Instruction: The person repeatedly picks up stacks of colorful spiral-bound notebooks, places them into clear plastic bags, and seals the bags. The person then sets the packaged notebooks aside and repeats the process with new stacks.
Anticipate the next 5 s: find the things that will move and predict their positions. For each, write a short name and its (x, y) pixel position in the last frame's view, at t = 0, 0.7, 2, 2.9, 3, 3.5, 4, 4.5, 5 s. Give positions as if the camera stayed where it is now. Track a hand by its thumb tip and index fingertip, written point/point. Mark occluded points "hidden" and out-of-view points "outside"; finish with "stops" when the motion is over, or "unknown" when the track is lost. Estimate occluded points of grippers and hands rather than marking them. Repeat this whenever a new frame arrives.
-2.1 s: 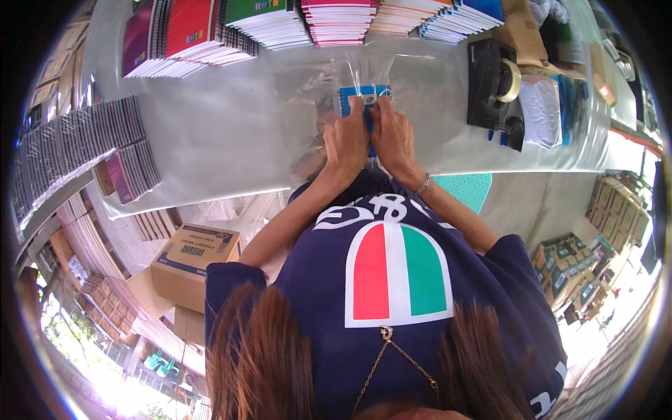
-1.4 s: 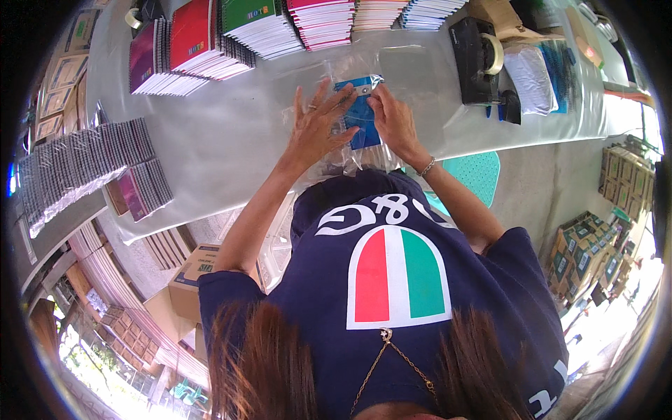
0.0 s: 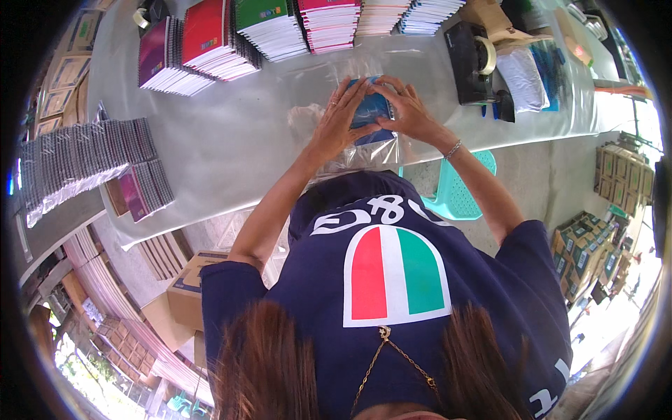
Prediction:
bundle of spiral notebooks in clear plastic: (371, 111) (365, 110) hidden (370, 104) (369, 111) (351, 101) (355, 113) (352, 111) (352, 106)
left hand: (381, 130)/(370, 84) (361, 117)/(356, 93) unknown
right hand: (380, 120)/(372, 92) (443, 84)/(451, 70) (381, 101)/(385, 97) (376, 96)/(386, 80) (379, 97)/(387, 77) (361, 120)/(367, 72) (389, 103)/(390, 93) (362, 81)/(359, 66) (394, 112)/(402, 79)

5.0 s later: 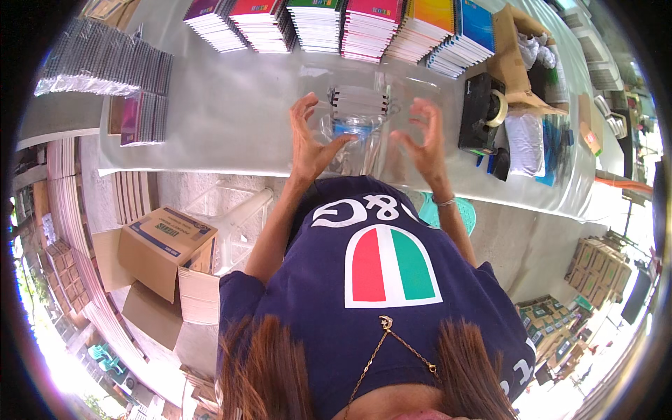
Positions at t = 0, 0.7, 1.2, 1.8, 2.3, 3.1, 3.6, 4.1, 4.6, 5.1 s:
bundle of spiral notebooks in clear plastic: (358, 111) (357, 114) (355, 111) (356, 114) (362, 116) (363, 116) (363, 116) (363, 117) (368, 119) (382, 114)
left hand: (353, 138)/(312, 94) (350, 125)/(354, 104) (352, 110)/(350, 101) (350, 102)/(358, 95) (349, 122)/(356, 117) (350, 122)/(355, 121) (348, 126)/(356, 126) (346, 130)/(355, 129) (350, 137)/(375, 104) (376, 122)/(394, 64)
right hand: (395, 129)/(412, 102) (363, 131)/(367, 106) (368, 115)/(371, 100) (367, 112)/(366, 92) (362, 128)/(365, 110) (494, 159)/(488, 158) (455, 154)/(448, 157) (371, 116)/(368, 129) (362, 125)/(364, 141) (337, 141)/(327, 126)

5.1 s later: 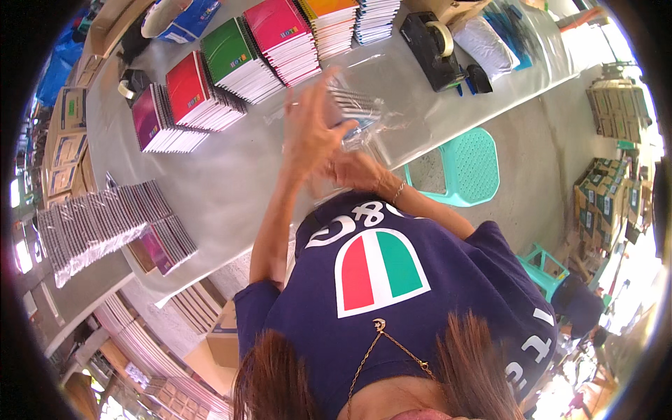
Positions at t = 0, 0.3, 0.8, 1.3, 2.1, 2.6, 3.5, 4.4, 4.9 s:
bundle of spiral notebooks in clear plastic: (354, 113) (342, 99) (345, 117) stops
left hand: (354, 123)/(331, 68) (341, 138)/(310, 102) (358, 133)/(318, 107) (346, 133)/(338, 126) (320, 99)/(312, 78) (345, 139)/(301, 111) (345, 135)/(333, 119) (333, 104)/(313, 93) (332, 113)/(328, 102)
right hand: (335, 159)/(318, 152) (359, 117)/(350, 71) (360, 127)/(353, 88) (375, 99)/(371, 90) (353, 74)/(333, 69) (372, 128)/(349, 81) (365, 131)/(350, 106) (347, 105)/(334, 99) (346, 112)/(334, 105)

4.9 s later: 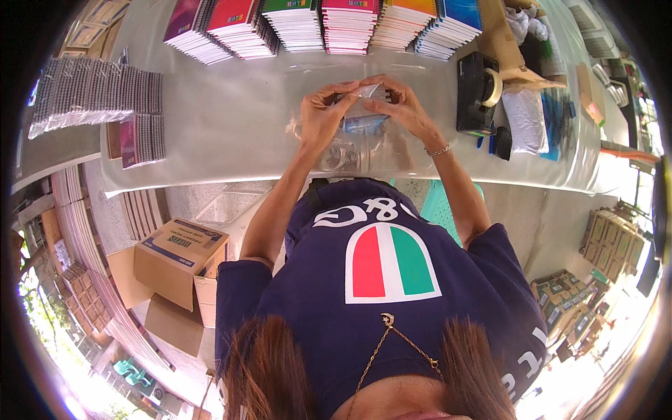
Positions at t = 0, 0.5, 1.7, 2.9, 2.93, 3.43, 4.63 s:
bundle of spiral notebooks in clear plastic: (362, 107) (361, 115) (373, 116) (371, 113) (370, 112) (370, 111) (367, 131)
left hand: (354, 96)/(356, 85) (358, 113)/(358, 106) (351, 121)/(358, 121) (364, 126)/(373, 115) (364, 129)/(375, 113) (355, 138)/(379, 99) (342, 147)/(346, 109)
right hand: (367, 102)/(360, 90) (369, 116)/(364, 101) (495, 135)/(488, 135) (374, 108)/(379, 125) (374, 109)/(379, 126) (375, 112)/(381, 133) (396, 99)/(377, 99)

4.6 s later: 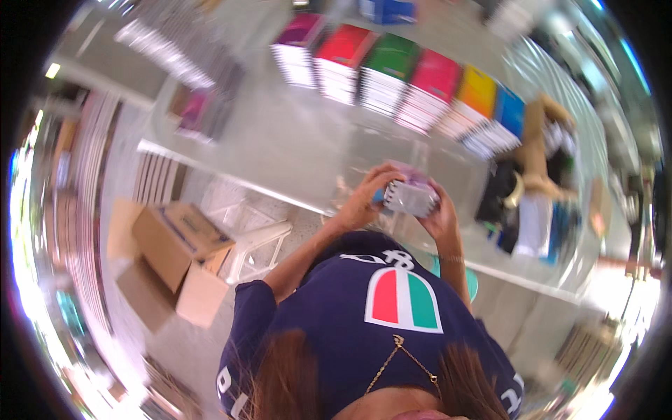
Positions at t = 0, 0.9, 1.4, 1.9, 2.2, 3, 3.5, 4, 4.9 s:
bundle of spiral notebooks in clear plastic: (407, 195) (181, 107) stops
blue spiral notebook: (510, 110) (510, 110) (510, 110) (510, 110) (510, 110) (515, 108) (444, 96) (394, 114) (393, 118)
yellow spiral notebook: (477, 90) (477, 90) (477, 90) (477, 90) (477, 90) (477, 90) (477, 90) (476, 90) (381, 141)
left hand: (382, 202)/(398, 172) (177, 118)/(179, 120) (174, 122)/(177, 121) (199, 128)/(188, 130) (252, 134)/(240, 130) (391, 132)/(390, 120) (418, 90)/(439, 91) (381, 103)/(387, 100) (379, 131)/(384, 122)
right hand: (436, 176)/(419, 172) (348, 151)/(348, 140) (367, 176)/(368, 167) (463, 154)/(465, 146) (486, 121)/(499, 108) (500, 117)/(501, 109) (439, 141)/(434, 123) (490, 111)/(485, 93) (431, 69)/(456, 49)

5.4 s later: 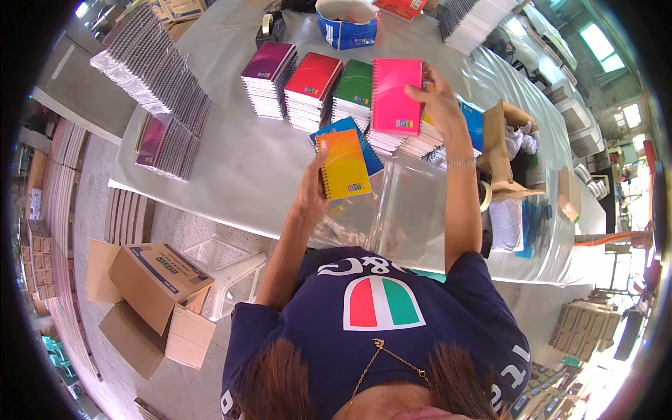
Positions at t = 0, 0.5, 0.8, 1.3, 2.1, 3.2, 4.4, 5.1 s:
blue spiral notebook: (352, 145) (335, 136) (324, 134) (325, 135) (300, 150) (273, 177) (273, 154) (329, 203)
yellow spiral notebook: (343, 164) (333, 167) (325, 161) (327, 160) (304, 174) (281, 193) hidden hidden
pink spiral notebook: (397, 96) (329, 153) (321, 148) (323, 147) (315, 167) (292, 183) hidden hidden
green spiral notebook: (356, 83) (356, 83) (359, 84) (358, 77) (293, 167) (264, 193) (263, 162) (310, 217)
red spiral notebook: (314, 76) (314, 76) (314, 76) (314, 76) (316, 76) (317, 61) (278, 168) (324, 209)
purple spiral notebook: (268, 61) (268, 61) (268, 61) (268, 61) (268, 61) (268, 61) (276, 62) (303, 194)
left hand: (327, 146)/(341, 145) (315, 154)/(324, 149) (308, 149)/(312, 143) (307, 148)/(314, 144) (286, 167)/(296, 159) (265, 185)/(269, 169) (261, 161)/(275, 154) (262, 173)/(301, 165)
right hand: (401, 88)/(410, 64) (365, 77)/(387, 70) (367, 76)/(387, 70) (369, 63)/(379, 52) (321, 73)/(340, 64) (323, 45)/(332, 29) (283, 59)/(299, 33) (309, 165)/(269, 169)

